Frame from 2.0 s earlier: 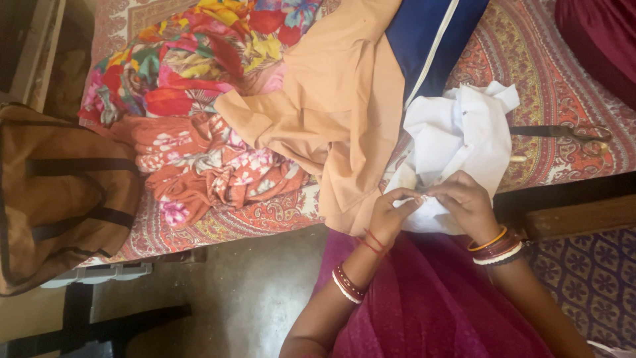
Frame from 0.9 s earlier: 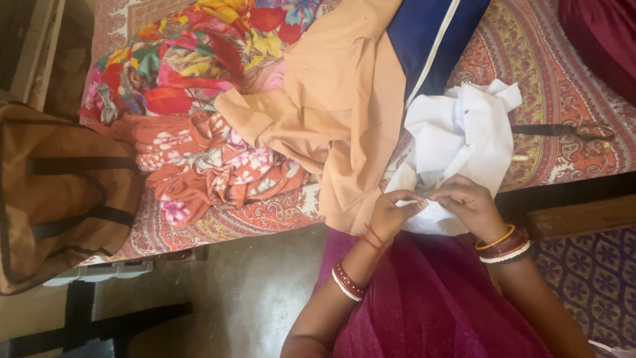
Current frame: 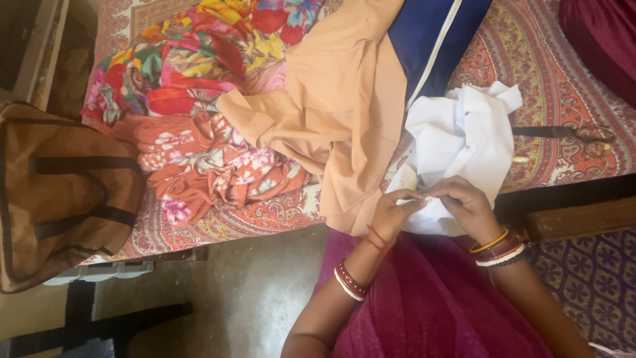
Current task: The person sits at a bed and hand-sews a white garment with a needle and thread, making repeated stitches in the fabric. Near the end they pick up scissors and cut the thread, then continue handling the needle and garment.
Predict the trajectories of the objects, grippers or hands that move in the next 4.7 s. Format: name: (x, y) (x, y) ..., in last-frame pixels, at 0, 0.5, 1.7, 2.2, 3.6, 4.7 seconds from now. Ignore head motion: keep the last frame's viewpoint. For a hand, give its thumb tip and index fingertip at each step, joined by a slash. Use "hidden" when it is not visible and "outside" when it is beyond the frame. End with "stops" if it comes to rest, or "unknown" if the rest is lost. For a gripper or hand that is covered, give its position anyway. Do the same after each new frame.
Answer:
sewing needle with thread: (426, 196) (428, 195) (421, 195) (472, 176) (427, 192) (436, 189)
right hand: (441, 198)/(432, 193) (441, 197)/(434, 192) (439, 195)/(433, 191) (484, 175)/(495, 163) (436, 196)/(434, 192) (443, 187)/(441, 184)

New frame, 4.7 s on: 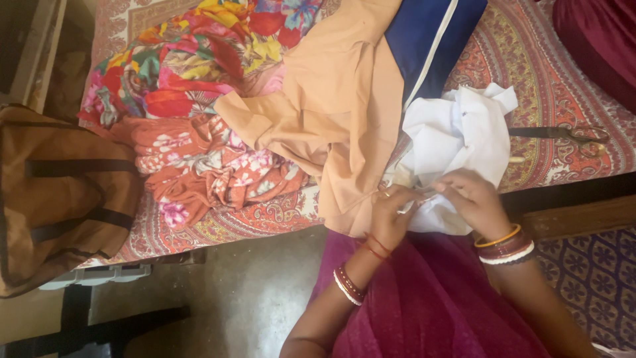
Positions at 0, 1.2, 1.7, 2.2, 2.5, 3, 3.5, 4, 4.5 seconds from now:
sewing needle with thread: (433, 190) (429, 198) (434, 193) (458, 177) (465, 175) (454, 180) (438, 191) (431, 191) (429, 191)
right hand: (441, 188)/(439, 185) (440, 200)/(433, 198) (448, 184)/(442, 186) (466, 168)/(464, 166) (468, 175)/(474, 166) (456, 182)/(455, 177) (439, 190)/(437, 187) stops

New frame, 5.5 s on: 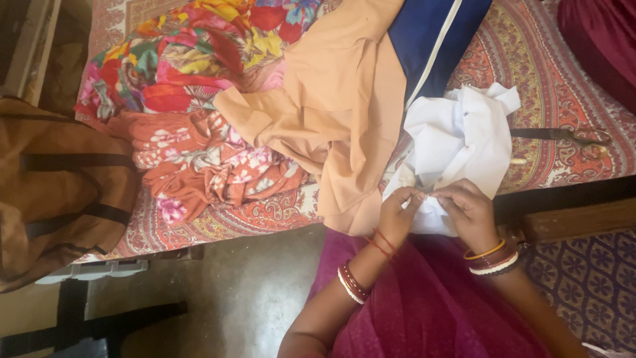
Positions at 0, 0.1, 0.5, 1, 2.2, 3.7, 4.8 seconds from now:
sewing needle with thread: (429, 194) (429, 193) (433, 192) (434, 195) (420, 194) (468, 187) (428, 192)
right hand: (438, 198)/(434, 193) (442, 195)/(438, 190) (441, 196)/(437, 191) (444, 200)/(438, 197) (433, 203)/(423, 195) (482, 181)/(490, 167) (436, 197)/(433, 191)

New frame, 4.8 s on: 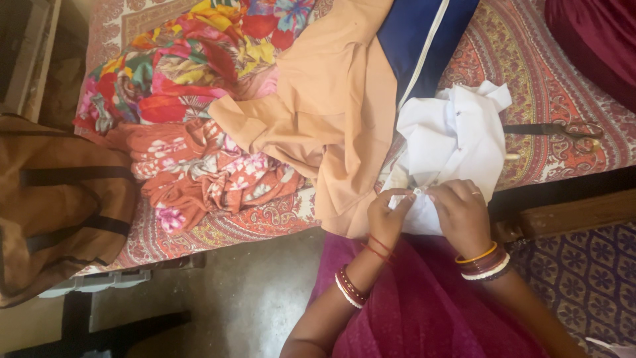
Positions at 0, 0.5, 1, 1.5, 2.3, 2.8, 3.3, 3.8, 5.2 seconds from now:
sewing needle with thread: (424, 192) (422, 191) (418, 196) (428, 191) (424, 194) (433, 193) (428, 199) (436, 193) (440, 182)
left hand: (412, 198)/(409, 195) (412, 198)/(411, 193) (418, 204)/(418, 200) (420, 201)/(414, 195) (417, 214)/(423, 202) (415, 199)/(413, 192) (420, 202)/(417, 197) (426, 205)/(427, 199) (420, 206)/(423, 204)
right hand: (432, 196)/(429, 190) (433, 197)/(428, 192) (432, 202)/(421, 194) (437, 194)/(435, 190) (436, 198)/(432, 194) (440, 195)/(441, 188) (434, 202)/(430, 197) (441, 189)/(438, 189) (450, 183)/(445, 173)

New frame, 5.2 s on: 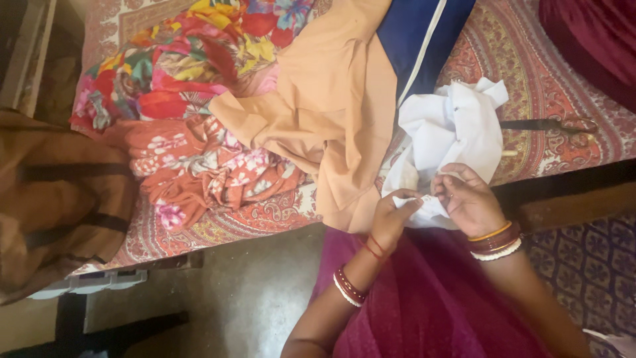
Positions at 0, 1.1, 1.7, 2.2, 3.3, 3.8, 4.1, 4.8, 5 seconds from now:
sewing needle with thread: (439, 178) (440, 179) (410, 198) (412, 199) (414, 200) (412, 201) (413, 201) (420, 196) (420, 195)
left hand: (419, 202)/(422, 200) (402, 208)/(406, 207) (403, 208)/(407, 205) (404, 208)/(407, 205) (410, 208)/(412, 206) (409, 210)/(410, 205) (409, 206)/(410, 203) (417, 204)/(413, 199) (414, 204)/(411, 199)
right hand: (448, 179)/(444, 169) (443, 175)/(440, 174) (419, 198)/(415, 191) (422, 203)/(415, 194) (427, 203)/(420, 199) (429, 207)/(417, 198) (427, 205)/(419, 197) (433, 200)/(426, 196) (432, 200)/(423, 193)

